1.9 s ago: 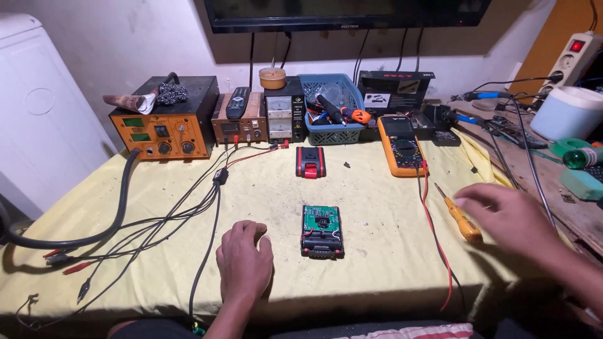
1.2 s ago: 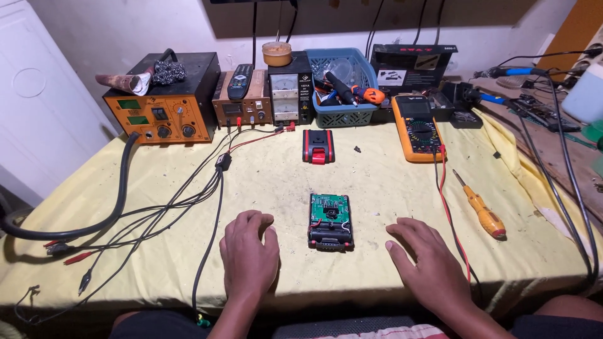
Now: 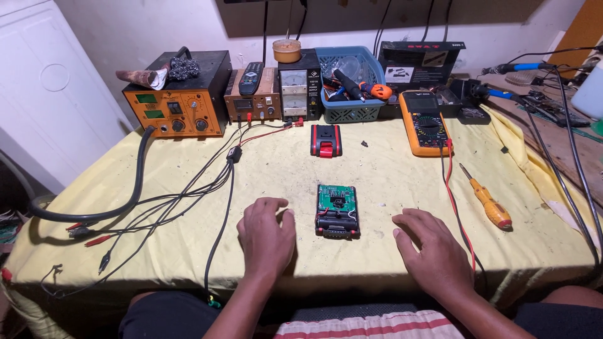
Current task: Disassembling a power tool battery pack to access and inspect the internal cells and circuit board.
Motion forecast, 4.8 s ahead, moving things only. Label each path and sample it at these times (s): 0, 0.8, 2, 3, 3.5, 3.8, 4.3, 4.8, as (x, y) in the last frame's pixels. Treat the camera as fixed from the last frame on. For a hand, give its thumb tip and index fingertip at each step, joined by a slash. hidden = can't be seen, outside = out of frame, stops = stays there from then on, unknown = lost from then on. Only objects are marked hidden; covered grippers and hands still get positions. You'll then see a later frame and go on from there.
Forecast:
left hand: (291, 211)/(291, 206) (360, 231)/(308, 188) (314, 222)/(317, 211) (352, 234)/(353, 216) (357, 234)/(354, 214) (353, 236)/(351, 213) (349, 238)/(352, 213) (343, 229)/(339, 205)
right hand: (400, 233)/(393, 222) (400, 233)/(394, 222) (399, 233)/(394, 221) (399, 232)/(394, 221) (399, 231)/(394, 221) (381, 217)/(372, 208) (365, 218)/(352, 200) (364, 197)/(355, 187)

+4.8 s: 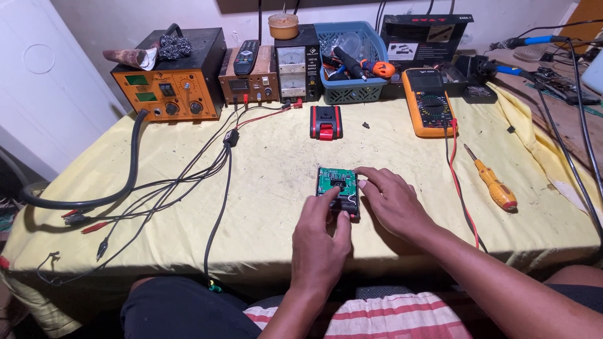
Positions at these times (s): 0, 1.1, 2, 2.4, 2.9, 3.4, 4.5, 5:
green battery cell pack with circuit board: (337, 189) (336, 189) (337, 188) (338, 186) (358, 176) (346, 178) (346, 188) (344, 186)
black battery bottom casing: (339, 200) (336, 200) (344, 198) (347, 195) (372, 173) (350, 169) (355, 168) (405, 174)
left hand: (342, 213)/(338, 189) (313, 199)/(317, 185) (351, 191)/(322, 175) (361, 208)/(319, 172) (384, 193)/(335, 167) (329, 161)/(360, 164) (323, 171)/(356, 166) (318, 170)/(342, 181)
right hand: (364, 180)/(355, 170) (368, 188)/(353, 169) (362, 194)/(352, 196) (362, 192)/(349, 195) (374, 163)/(350, 172) (344, 172)/(355, 154) (346, 166)/(365, 155) (419, 149)/(405, 167)

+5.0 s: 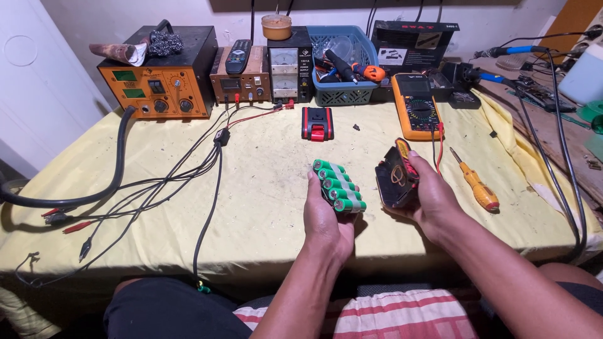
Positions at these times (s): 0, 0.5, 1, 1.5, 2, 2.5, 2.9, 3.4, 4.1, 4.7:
green battery cell pack with circuit board: (337, 186) (333, 187) (328, 186) (322, 182) (316, 182) (319, 184) (322, 186) (324, 186) (333, 183) (334, 185)
black battery bottom casing: (397, 176) (409, 187) (410, 188) (407, 188) (403, 189) (416, 185) stops
left hand: (312, 171)/(335, 182) (305, 168)/(330, 180) (310, 167)/(323, 184) (298, 168)/(331, 167) (297, 174)/(333, 166) (302, 177)/(339, 169) (307, 179)/(344, 173) (311, 180)/(350, 172) (321, 186)/(352, 183) (323, 185)/(350, 186)
right hand: (410, 152)/(396, 170) (427, 167)/(418, 177) (419, 172)/(419, 174) (421, 190)/(428, 176) (410, 185)/(417, 168) (362, 167)/(343, 152) (361, 164)/(341, 147) (364, 169)/(344, 143) (354, 170)/(344, 151) (355, 171)/(344, 154)

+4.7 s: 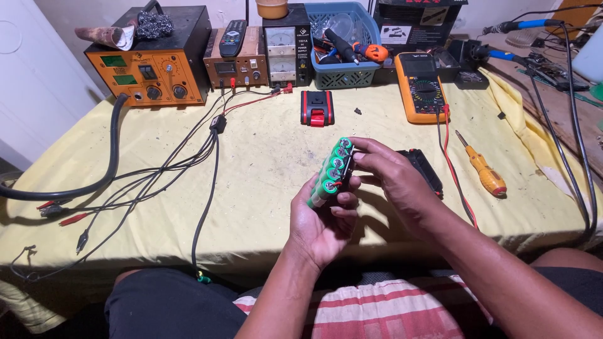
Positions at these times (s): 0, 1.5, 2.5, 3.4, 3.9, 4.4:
green battery cell pack with circuit board: (333, 172) (336, 172) (351, 169) (346, 173) (345, 176) (359, 176)
left hand: (322, 172)/(349, 173) (321, 178)/(352, 179) (341, 180)/(357, 184) (324, 167)/(342, 173) (321, 172)/(339, 176) (349, 186)/(350, 172)
right hand: (355, 157)/(343, 140) (320, 209)/(341, 143) (333, 190)/(349, 147) (337, 206)/(350, 151) (336, 210)/(347, 152) (351, 216)/(357, 152)

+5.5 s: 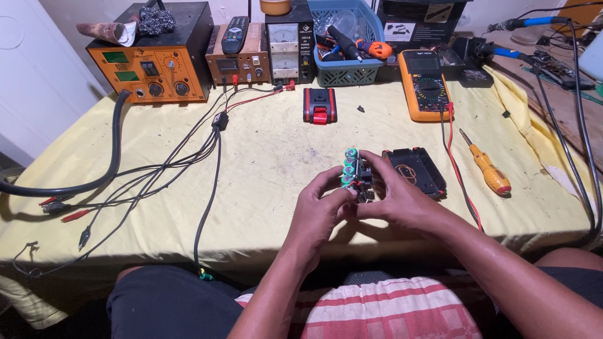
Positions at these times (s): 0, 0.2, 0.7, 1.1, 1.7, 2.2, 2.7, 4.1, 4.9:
green battery cell pack with circuit board: (355, 175) (345, 179) (342, 184) (342, 185) (341, 187) (343, 189) (342, 190) (344, 188) (336, 179)
left hand: (357, 194)/(348, 170) (341, 191)/(338, 176) (343, 186)/(328, 179) (340, 194)/(315, 180) (349, 216)/(314, 185) (322, 199)/(317, 182) (320, 196)/(322, 186) (367, 212)/(317, 168) (351, 195)/(304, 170)
right hand: (342, 217)/(357, 153) (336, 220)/(348, 156) (335, 221)/(350, 156) (336, 219)/(349, 156) (338, 220)/(346, 156) (358, 202)/(369, 164) (374, 198)/(361, 186) (384, 202)/(360, 184) (386, 201)/(362, 184)

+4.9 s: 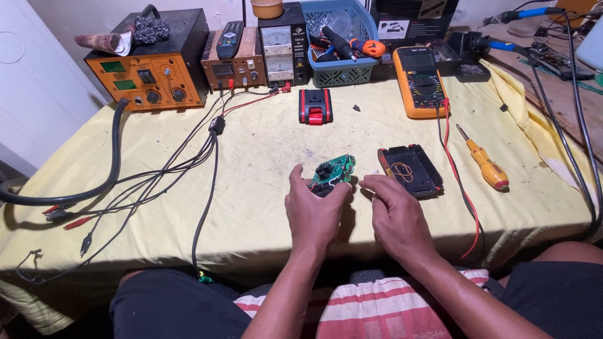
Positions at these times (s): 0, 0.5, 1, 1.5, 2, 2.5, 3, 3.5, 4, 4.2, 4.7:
green battery cell pack with circuit board: (332, 177) (330, 174) (329, 174) (327, 172) (330, 168) (328, 164) (322, 167) (323, 171) (325, 170) (333, 169) (334, 178)
left hand: (346, 192)/(300, 169) (344, 187)/(300, 170) (341, 186)/(297, 170) (340, 186)/(296, 170) (347, 176)/(317, 172) (345, 171)/(323, 174) (336, 162)/(310, 159) (327, 163)/(310, 160) (312, 160)/(318, 165) (309, 165)/(327, 170) (312, 173)/(337, 180)
right hand: (382, 197)/(358, 181) (376, 197)/(357, 183) (373, 197)/(356, 188) (371, 198)/(354, 187) (370, 198)/(354, 189) (370, 199)/(354, 191) (368, 201)/(352, 193) (367, 199)/(352, 191) (366, 200)/(351, 192) (369, 191)/(357, 178) (366, 171)/(354, 161)

